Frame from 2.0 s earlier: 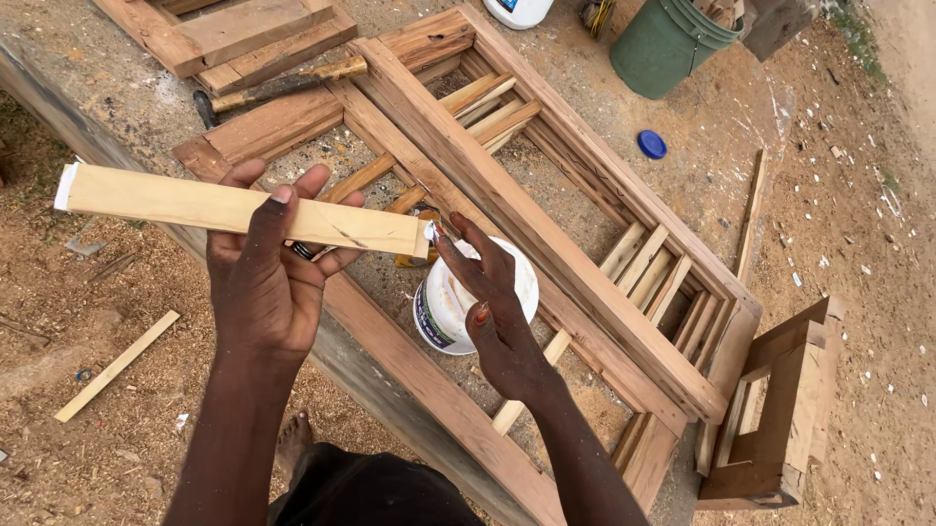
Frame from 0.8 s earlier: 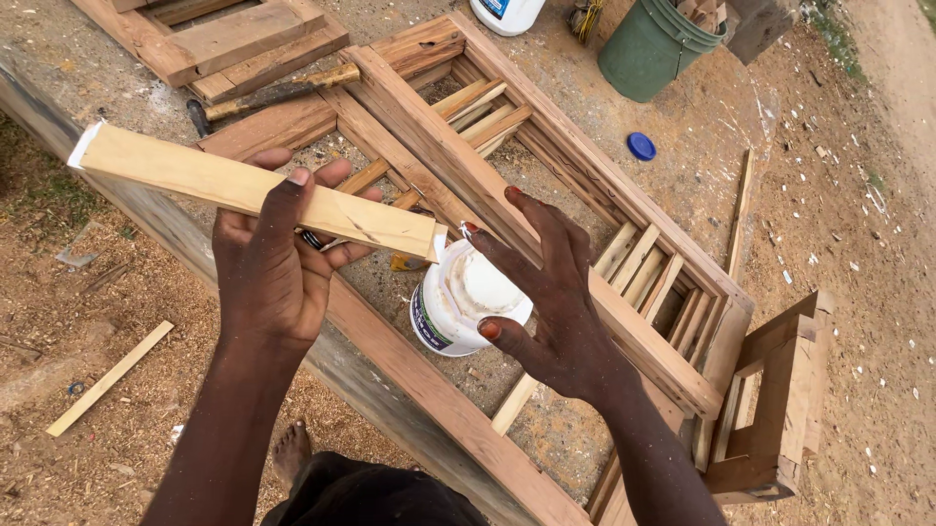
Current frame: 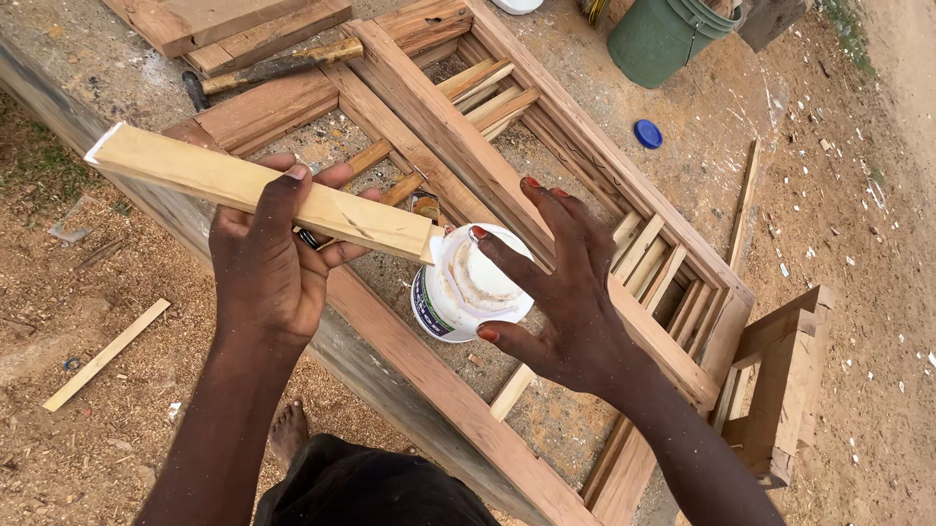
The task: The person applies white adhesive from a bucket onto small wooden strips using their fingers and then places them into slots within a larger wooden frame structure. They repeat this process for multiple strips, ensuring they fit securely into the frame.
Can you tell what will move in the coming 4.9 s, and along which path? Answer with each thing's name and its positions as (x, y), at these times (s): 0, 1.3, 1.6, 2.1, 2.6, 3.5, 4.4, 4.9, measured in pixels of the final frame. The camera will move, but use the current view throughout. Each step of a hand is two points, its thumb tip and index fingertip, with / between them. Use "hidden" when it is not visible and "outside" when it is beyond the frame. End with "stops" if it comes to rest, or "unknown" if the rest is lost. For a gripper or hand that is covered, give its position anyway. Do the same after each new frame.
pale wooden strip: (263, 191) (248, 208) (242, 210) (278, 224) (284, 236) (266, 249) (261, 253) (270, 254)
left hand: (295, 169)/(292, 162) (305, 187)/(282, 169) (292, 196)/(274, 178) (296, 203)/(291, 190) (298, 219)/(292, 200) (276, 225)/(281, 230) (266, 227)/(271, 230) (278, 224)/(282, 229)
right hand: (476, 339)/(478, 243) (422, 307)/(447, 207) (416, 349)/(424, 249) (437, 325)/(439, 242) (411, 341)/(431, 252) (433, 373)/(418, 276) (508, 296)/(424, 261) (451, 255)/(417, 223)

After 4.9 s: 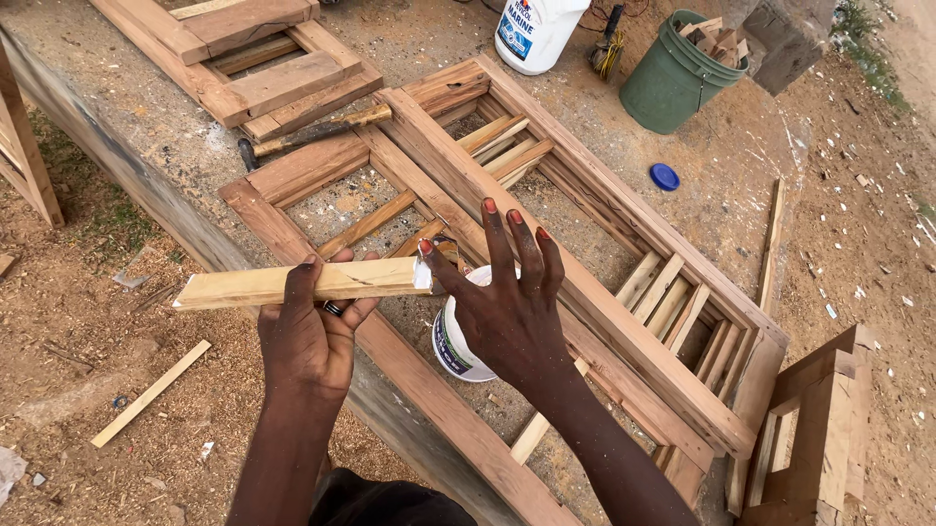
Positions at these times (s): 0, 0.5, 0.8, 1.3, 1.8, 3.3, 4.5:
pale wooden strip: (304, 283) (295, 285) (296, 275) (318, 279) (292, 273) (331, 275) (326, 259)
white Anchor adhesive bucket: (471, 329) (471, 329) (471, 329) (471, 329) (471, 329) (471, 329) (550, 319)
left hand: (312, 257)/(315, 263) (309, 262)/(314, 267) (307, 254)/(310, 259) (326, 256)/(333, 258) (323, 252)/(321, 253) (356, 288)/(339, 266) (322, 281)/(323, 263)
right hand: (462, 283)/(429, 254) (498, 292)/(432, 276) (469, 337)/(458, 265) (474, 326)/(453, 275) (476, 314)/(455, 278) (477, 373)/(512, 344) (589, 270)/(614, 277)

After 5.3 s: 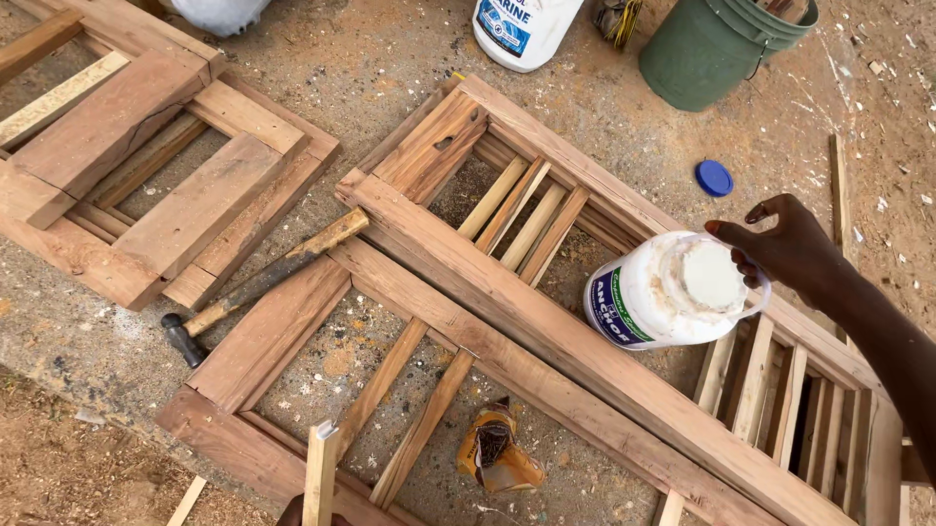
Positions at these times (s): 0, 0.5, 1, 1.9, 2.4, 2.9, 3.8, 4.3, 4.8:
pale wooden strip: (319, 482) (420, 468) (677, 514) (657, 514) (654, 511) (650, 508) outside outside outside
white Anchor adhesive bucket: (670, 291) (635, 287) stops
left hand: (324, 505)/(324, 472) (433, 504)/(425, 461) (671, 525)/(650, 489) (645, 518)/(633, 490) (640, 517)/(625, 491) (639, 512)/(622, 493) outside/(634, 514) outside/(730, 519) outside/(724, 521)

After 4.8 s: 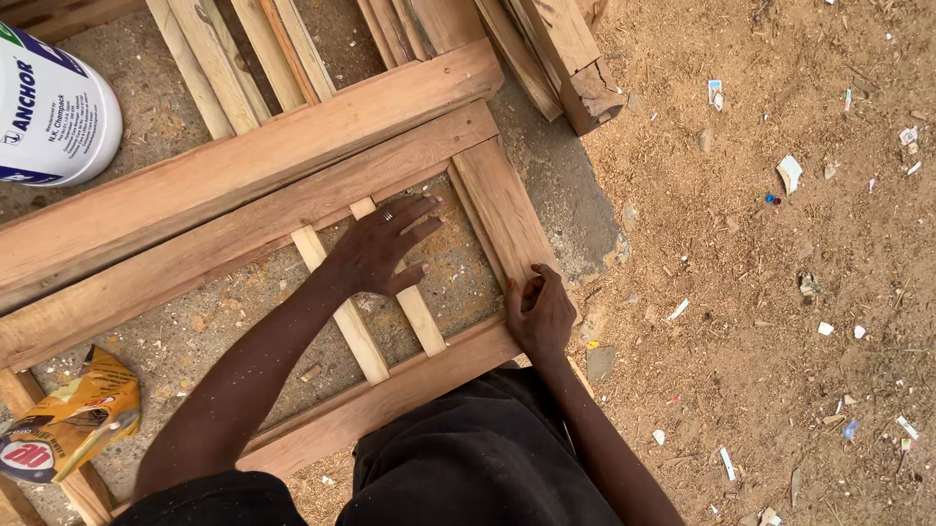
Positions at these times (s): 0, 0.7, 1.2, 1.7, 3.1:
left hand: (423, 267)/(438, 220) (451, 257)/(476, 204) (462, 247)/(480, 198) (444, 269)/(397, 219) outside
right hand: (515, 283)/(539, 265) (520, 283)/(543, 266) (530, 281)/(554, 267) (439, 346)/(443, 322) (221, 498)/(220, 474)

